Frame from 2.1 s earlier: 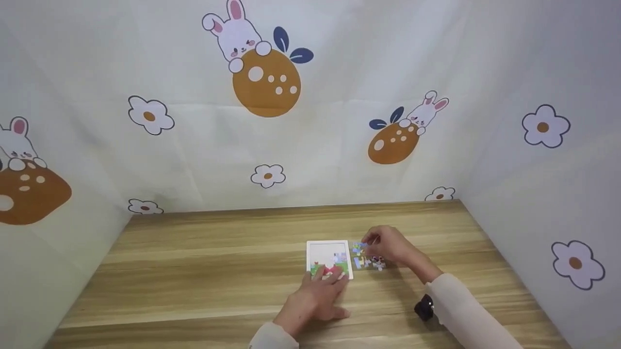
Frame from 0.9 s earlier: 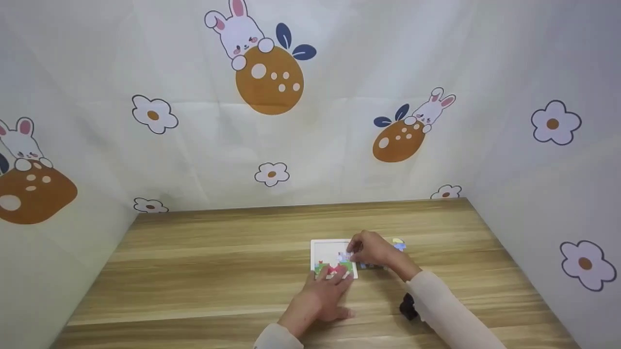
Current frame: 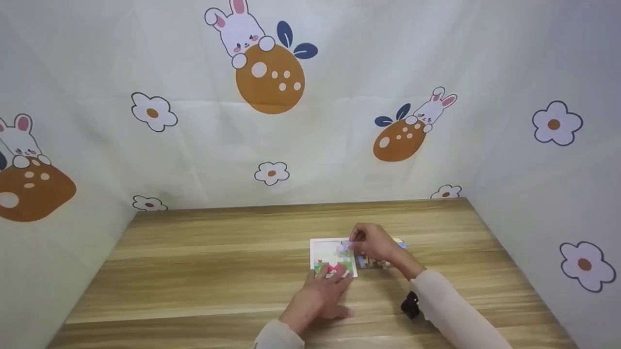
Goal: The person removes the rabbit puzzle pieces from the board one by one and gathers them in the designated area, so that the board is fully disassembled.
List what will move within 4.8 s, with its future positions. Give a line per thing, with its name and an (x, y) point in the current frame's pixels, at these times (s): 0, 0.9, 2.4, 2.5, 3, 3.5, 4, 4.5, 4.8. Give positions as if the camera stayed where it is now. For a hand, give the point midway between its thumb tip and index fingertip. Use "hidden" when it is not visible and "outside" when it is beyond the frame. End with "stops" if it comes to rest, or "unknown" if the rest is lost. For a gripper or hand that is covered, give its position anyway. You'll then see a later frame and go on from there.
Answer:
light blue puzzle piece: (346, 248) (396, 246) (403, 260) stops
right hand: (347, 247) (395, 245) (396, 255) (391, 252) (359, 246) (332, 251) (320, 257) (319, 264) (318, 263)

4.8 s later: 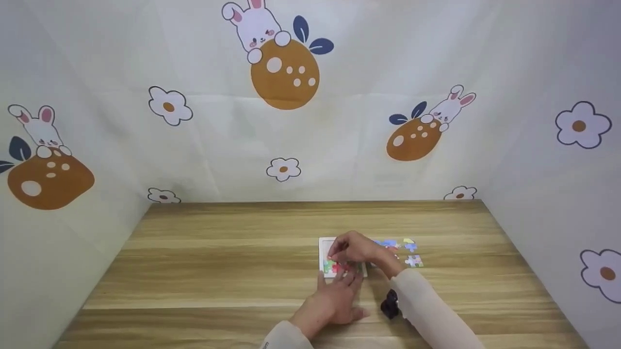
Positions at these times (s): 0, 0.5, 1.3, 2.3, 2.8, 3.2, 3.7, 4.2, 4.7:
green puzzle piece with red corner: (330, 266) (334, 259) (377, 266) (379, 278) stops
right hand: (328, 261) (332, 254) (373, 260) (377, 277) (364, 258) (348, 258) (340, 262) stops

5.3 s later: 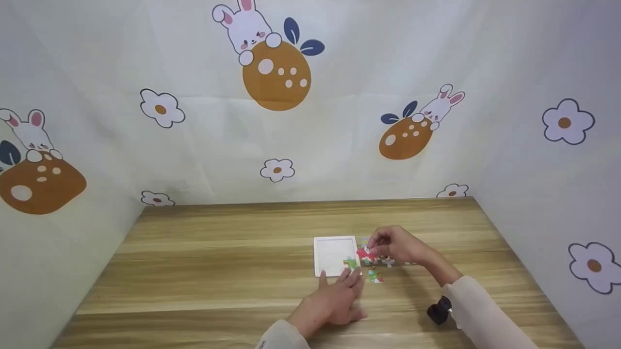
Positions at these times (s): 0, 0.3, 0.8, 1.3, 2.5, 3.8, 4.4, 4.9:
red puzzle piece: (366, 254) (380, 259) (389, 270) (389, 278) stops
green puzzle piece with pink edge: (350, 265) (350, 265) (350, 265) (350, 265) (350, 265) (350, 264) (361, 263) (393, 264)
right hand: (366, 254) (381, 258) (389, 267) (392, 278) (365, 262) (346, 262) (359, 257) (388, 260)

